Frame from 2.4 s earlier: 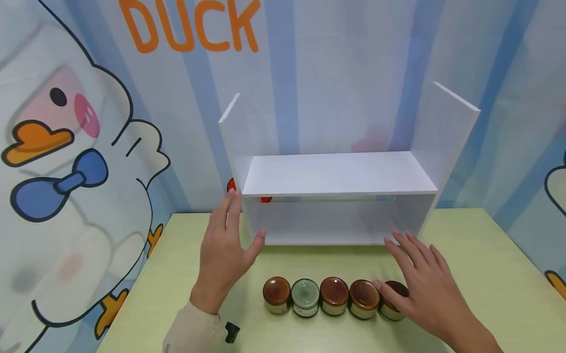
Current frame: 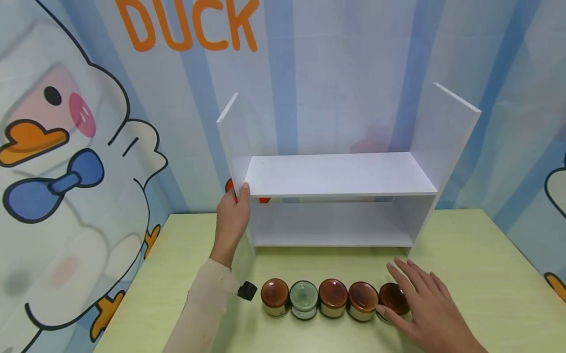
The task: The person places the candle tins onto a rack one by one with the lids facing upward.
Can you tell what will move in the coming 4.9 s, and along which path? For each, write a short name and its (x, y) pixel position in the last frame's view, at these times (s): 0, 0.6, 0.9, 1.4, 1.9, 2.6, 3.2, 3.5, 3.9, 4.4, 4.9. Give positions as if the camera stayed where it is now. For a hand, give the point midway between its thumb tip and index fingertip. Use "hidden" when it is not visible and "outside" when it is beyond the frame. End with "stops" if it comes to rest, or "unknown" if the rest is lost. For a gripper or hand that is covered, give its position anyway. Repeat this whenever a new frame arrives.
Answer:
right hand: (373, 278) (374, 278) (374, 279) (371, 287) (371, 290) (374, 294) (377, 295) (379, 295) (384, 297) (387, 298) (392, 302)

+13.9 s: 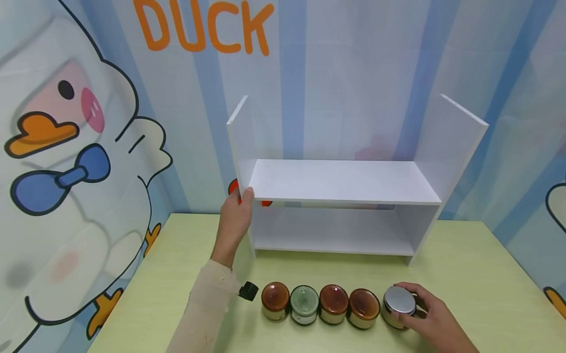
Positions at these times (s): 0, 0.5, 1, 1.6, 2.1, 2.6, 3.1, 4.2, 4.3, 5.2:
amber candle jar with silver lid: (398, 307) (399, 306) (400, 306) (401, 304) (402, 302) (403, 302) (403, 298) (410, 290) (410, 289) (410, 271)
right hand: (383, 289) (383, 288) (385, 286) (386, 284) (386, 283) (388, 281) (389, 276) (394, 268) (394, 267) (394, 251)

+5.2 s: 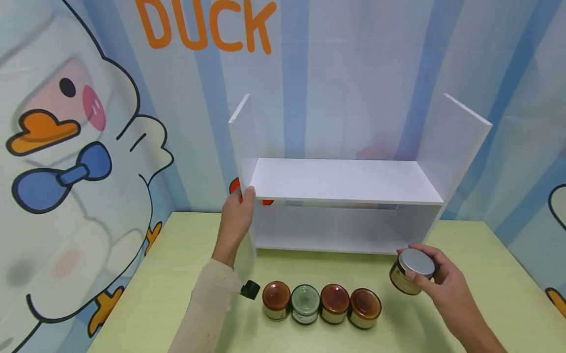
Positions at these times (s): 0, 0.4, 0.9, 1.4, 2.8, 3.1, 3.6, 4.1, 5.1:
amber candle jar with silver lid: (411, 271) (414, 263) (413, 252) (410, 243) (406, 217) (409, 212) (410, 202) (409, 198) (405, 194)
right hand: (396, 251) (399, 246) (398, 236) (397, 226) (397, 202) (400, 197) (401, 190) (399, 186) (394, 182)

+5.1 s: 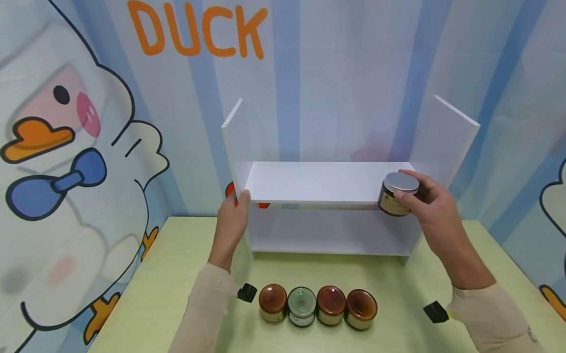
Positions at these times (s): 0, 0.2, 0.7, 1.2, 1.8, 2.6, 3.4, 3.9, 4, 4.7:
amber candle jar with silver lid: (398, 194) (397, 193) (396, 191) (394, 189) (392, 186) (389, 182) (388, 177) (388, 174) stops
right hand: (387, 183) (387, 182) (387, 179) (386, 177) (384, 176) (380, 172) (379, 165) (378, 163) stops

